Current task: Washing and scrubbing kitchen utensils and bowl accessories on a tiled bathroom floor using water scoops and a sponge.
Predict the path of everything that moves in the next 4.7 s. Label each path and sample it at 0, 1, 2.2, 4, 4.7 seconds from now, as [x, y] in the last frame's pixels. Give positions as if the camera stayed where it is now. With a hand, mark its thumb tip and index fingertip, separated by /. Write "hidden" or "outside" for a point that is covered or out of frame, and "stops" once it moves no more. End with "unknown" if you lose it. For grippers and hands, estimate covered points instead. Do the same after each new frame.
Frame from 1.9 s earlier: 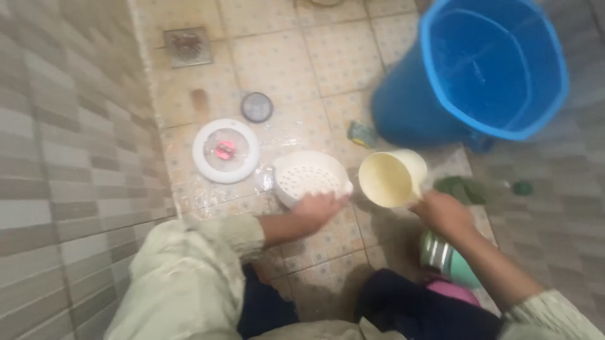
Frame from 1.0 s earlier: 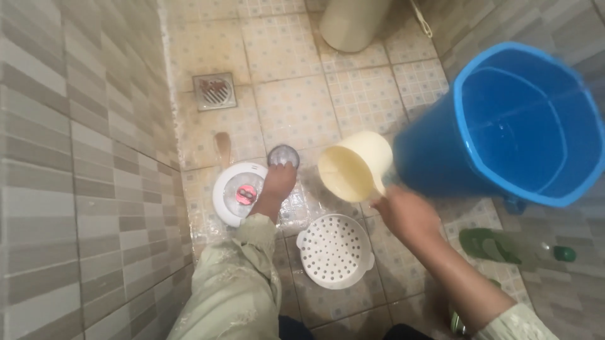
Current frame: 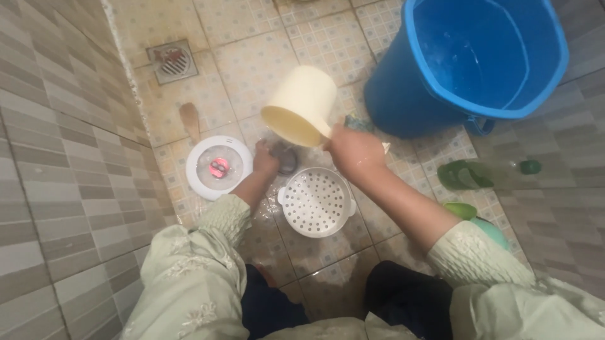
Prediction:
pale yellow water scoop: [300, 107] [574, 84] [601, 120] [447, 36] [313, 172]
small dark-rimmed clear lid: [284, 159] [323, 122] hidden [467, 227] hidden
wooden spatula: [191, 124] [191, 124] [191, 124] [224, 139] [266, 155]
left hand: [275, 156]/[266, 140] [315, 107]/[319, 105] [476, 226]/[490, 220] [225, 159]/[220, 160] [270, 164]/[271, 158]
right hand: [331, 147]/[336, 146] [575, 142]/outside outside [514, 152]/[502, 157] [339, 198]/[346, 207]

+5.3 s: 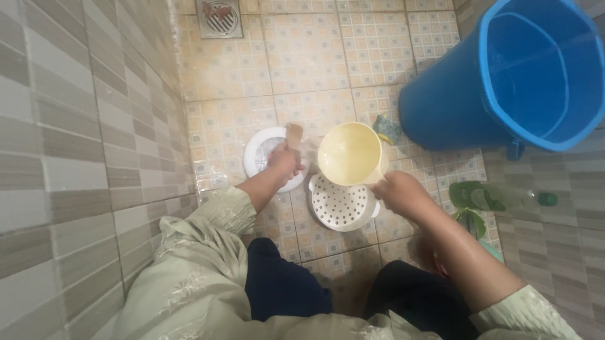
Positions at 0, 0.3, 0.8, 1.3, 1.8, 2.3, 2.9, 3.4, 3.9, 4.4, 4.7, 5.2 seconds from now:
pale yellow water scoop: [352, 155] [355, 151] [361, 152] [381, 141] [374, 143] [357, 147] [359, 141] [361, 142] [360, 140] [360, 143] [365, 143] [370, 135]
wooden spatula: [294, 144] [293, 146] [307, 133] [338, 131] [329, 135] [307, 164] [315, 167] [309, 169] [307, 166] [308, 157] [307, 155] [301, 162]
left hand: [292, 151]/[296, 148] [299, 152]/[296, 142] [307, 122]/[315, 123] [329, 116]/[334, 105] [323, 114]/[331, 118] [309, 123]/[317, 126] [319, 121]/[335, 122] [316, 119]/[329, 124] [317, 122]/[332, 126] [317, 120]/[328, 126] [322, 131]/[330, 118] [312, 120]/[321, 126]
right hand: [372, 184]/[378, 194] [376, 183]/[384, 188] [388, 188]/[392, 197] [405, 183]/[408, 188] [400, 187]/[407, 189] [380, 186]/[394, 186] [380, 180]/[394, 183] [383, 182]/[395, 183] [382, 181]/[397, 184] [384, 181]/[396, 182] [385, 182]/[399, 183] [391, 177]/[403, 178]

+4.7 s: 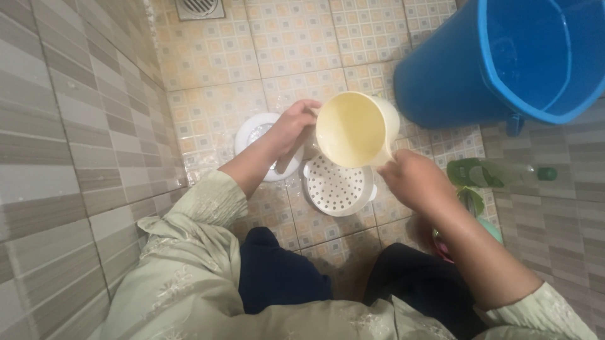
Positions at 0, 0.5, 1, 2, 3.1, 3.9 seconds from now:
pale yellow water scoop: [356, 129] [362, 121] [359, 110] [353, 119] [352, 122] [351, 126]
wooden spatula: [294, 146] [289, 154] [290, 152] [282, 156] [283, 157] [278, 156]
left hand: [312, 120]/[320, 106] [302, 109]/[311, 115] [303, 114]/[306, 120] [311, 122]/[303, 117] [310, 120]/[299, 118] [308, 116]/[290, 119]
right hand: [380, 168]/[394, 168] [386, 162]/[398, 162] [383, 157]/[395, 156] [379, 160]/[391, 159] [378, 161]/[390, 166] [379, 164]/[391, 167]

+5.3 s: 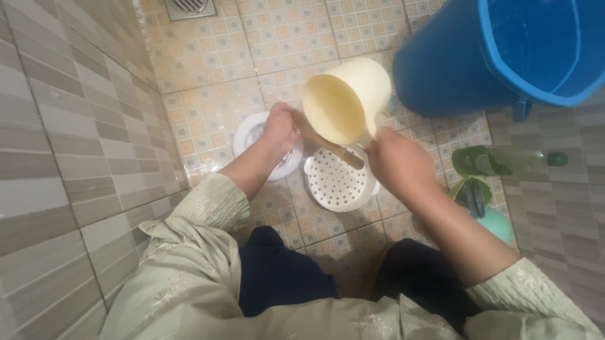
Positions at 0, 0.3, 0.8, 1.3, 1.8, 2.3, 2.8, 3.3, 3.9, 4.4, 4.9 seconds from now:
pale yellow water scoop: [346, 101] [343, 99] [341, 98] [337, 95] [334, 97] [325, 96] [321, 101] [545, 32] [510, 45] [477, 41] [351, 145]
wooden spatula: [323, 142] [326, 144] [321, 146] [322, 147] [321, 152] [322, 151] [329, 161] [299, 166] [303, 152] [313, 158] [310, 154]
left hand: [290, 117]/[292, 105] [291, 113]/[296, 103] [294, 117]/[295, 108] [294, 115]/[299, 107] [296, 114]/[302, 107] [294, 105]/[302, 102] [306, 104]/[315, 95] [270, 138]/[274, 131] [273, 135]/[274, 120] [288, 123]/[288, 113] [292, 120]/[294, 124]
right hand: [368, 148]/[381, 147] [367, 147]/[378, 148] [367, 148]/[377, 149] [364, 149]/[375, 150] [363, 149]/[371, 153] [358, 156]/[365, 158] [370, 157]/[369, 151] [539, 98]/[541, 97] [531, 65]/[529, 73] [531, 104]/[521, 125] [380, 184]/[390, 196]

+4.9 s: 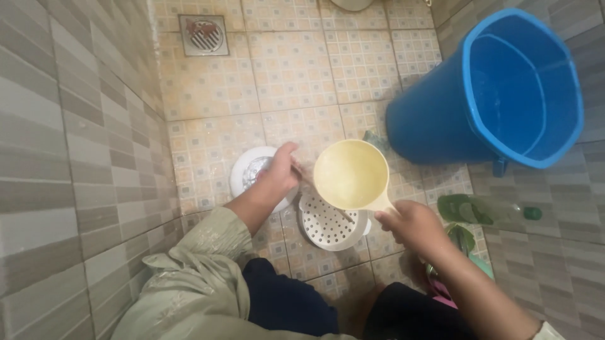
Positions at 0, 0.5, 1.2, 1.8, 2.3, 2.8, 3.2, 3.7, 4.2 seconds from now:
pale yellow water scoop: [352, 176] [350, 171] [396, 167] [593, 227] [602, 256] [502, 207] [376, 189] [343, 179] [277, 131]
wooden spatula: [311, 181] [307, 172] [330, 203] hidden hidden hidden [396, 158] stops
left hand: [296, 149]/[297, 152] [294, 153]/[287, 146] [322, 186]/[322, 174] [474, 250]/[475, 248] [518, 283]/[534, 275] [426, 207]/[437, 197] [288, 236]/[300, 219] [287, 181]/[284, 167] [285, 218]/[283, 204]
right hand: [378, 214]/[388, 226] [375, 208]/[387, 215] [430, 214]/[434, 226] outside/[591, 319] outside/[599, 337] [522, 274]/[515, 273] [400, 221]/[413, 222] [356, 213]/[353, 227] [286, 163]/[286, 175]

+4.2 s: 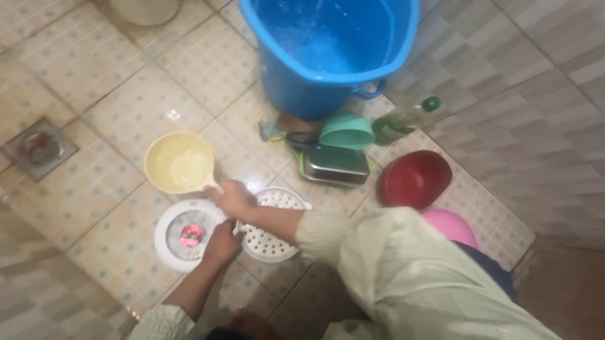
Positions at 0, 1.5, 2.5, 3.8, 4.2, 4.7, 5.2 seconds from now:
small dark-rimmed clear lid: [302, 139] [304, 132] [332, 151] [313, 143] [314, 146] [319, 149] [308, 144]
wooden spatula: [299, 125] [307, 116] [332, 121] [321, 96] [324, 98] [334, 99] [320, 100]
stack of teal bowl, steel container and green dish: [337, 152] [347, 152] [391, 164] [353, 146] [351, 149] [352, 150] [344, 155]
left hand: [244, 231]/[237, 219] [303, 158]/[302, 147] [326, 155]/[329, 151] [293, 146]/[283, 122] [293, 146]/[281, 123] [301, 148]/[287, 123] [289, 151]/[275, 126]
right hand: [205, 189]/[218, 196] [360, 147]/[365, 137] [396, 184]/[420, 142] [382, 144]/[345, 133] [383, 148]/[344, 135] [383, 152]/[337, 142] [372, 153]/[329, 149]

